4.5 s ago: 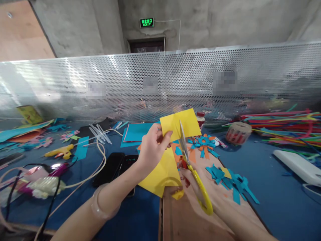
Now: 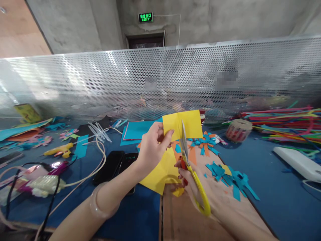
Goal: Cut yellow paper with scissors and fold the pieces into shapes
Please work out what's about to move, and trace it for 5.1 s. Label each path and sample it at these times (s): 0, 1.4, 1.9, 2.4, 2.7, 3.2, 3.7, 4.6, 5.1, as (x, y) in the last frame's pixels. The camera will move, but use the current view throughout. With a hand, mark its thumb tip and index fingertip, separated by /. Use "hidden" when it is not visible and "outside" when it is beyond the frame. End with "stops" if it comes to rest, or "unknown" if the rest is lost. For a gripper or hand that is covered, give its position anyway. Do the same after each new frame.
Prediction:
left hand: (173, 132)/(170, 131) (174, 132)/(172, 132) (174, 133)/(171, 132) (174, 133)/(172, 132) (175, 133)/(172, 132) (174, 133)/(172, 132) (175, 133)/(172, 132) (172, 130)/(171, 140) (172, 130)/(172, 142)

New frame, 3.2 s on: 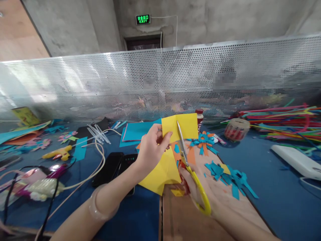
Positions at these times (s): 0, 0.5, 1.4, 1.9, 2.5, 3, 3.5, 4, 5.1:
small yellow paper piece: (180, 127) (179, 127) (175, 129) (176, 129) (175, 129) (175, 129) (170, 127) (171, 131) (181, 137)
left hand: (172, 133)/(170, 132) (172, 134)/(169, 133) (169, 131)/(169, 140) (169, 131)/(170, 142) (169, 131)/(170, 138) (169, 130)/(169, 138) (165, 127)/(166, 137) (168, 130)/(168, 141) (176, 138)/(176, 152)
right hand: (179, 172)/(183, 180) (181, 171)/(185, 178) (184, 172)/(184, 179) (184, 177)/(182, 181) (180, 174)/(184, 185) (181, 173)/(182, 185) (179, 169)/(178, 179) (177, 171)/(177, 174) (176, 167)/(174, 162)

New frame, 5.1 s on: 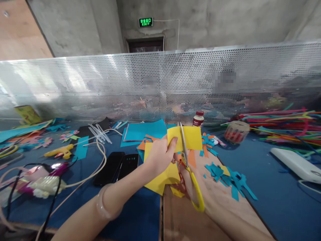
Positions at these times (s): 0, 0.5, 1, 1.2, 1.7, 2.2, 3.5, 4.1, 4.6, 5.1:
scissors with red and yellow handles: (187, 166) (187, 166) (187, 166) (185, 160) (181, 148) stops
small yellow paper piece: (183, 138) (183, 138) (170, 134) (159, 131) (145, 140) (150, 144) (167, 166) (172, 174) (172, 172) (172, 171)
left hand: (178, 138)/(177, 152) (179, 139)/(178, 153) (173, 135)/(172, 144) (162, 132)/(163, 140) (148, 140)/(150, 146) (153, 146)/(153, 147) (167, 158)/(168, 164) (173, 173)/(173, 174) (171, 170)/(171, 170) (169, 170)/(171, 170)

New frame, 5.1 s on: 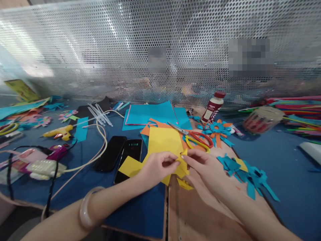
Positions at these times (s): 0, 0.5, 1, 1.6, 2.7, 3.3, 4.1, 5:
left hand: (178, 163)/(180, 162) (179, 163)/(179, 162) (179, 164)/(180, 165) (179, 166)/(181, 166) (180, 167)/(180, 168) (179, 163)/(178, 165) (176, 157)/(175, 158) (181, 167)/(178, 169)
right hand: (184, 156)/(183, 157) (183, 156)/(183, 156) (183, 157)/(183, 156) (184, 154)/(186, 157) (188, 152)/(187, 157) (180, 158)/(182, 163) (179, 164)/(183, 165) (182, 158)/(182, 164)

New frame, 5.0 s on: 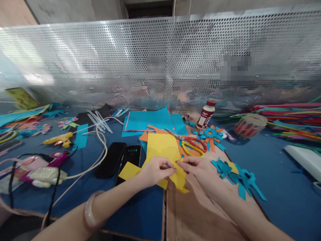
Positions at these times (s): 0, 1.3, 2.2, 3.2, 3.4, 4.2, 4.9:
small yellow paper piece: (179, 174) (170, 176) (172, 167) (185, 170) (186, 172) (189, 181) (188, 182)
left hand: (177, 170)/(175, 173) (174, 162)/(172, 165) (170, 153)/(168, 155) (179, 175)/(182, 170) (179, 181)/(183, 176) (176, 183)/(181, 184) (176, 184)/(185, 185)
right hand: (178, 162)/(179, 167) (173, 172)/(177, 179) (176, 166)/(178, 172) (198, 174)/(192, 172) (199, 179)/(193, 177) (200, 187)/(199, 188) (200, 186)/(196, 188)

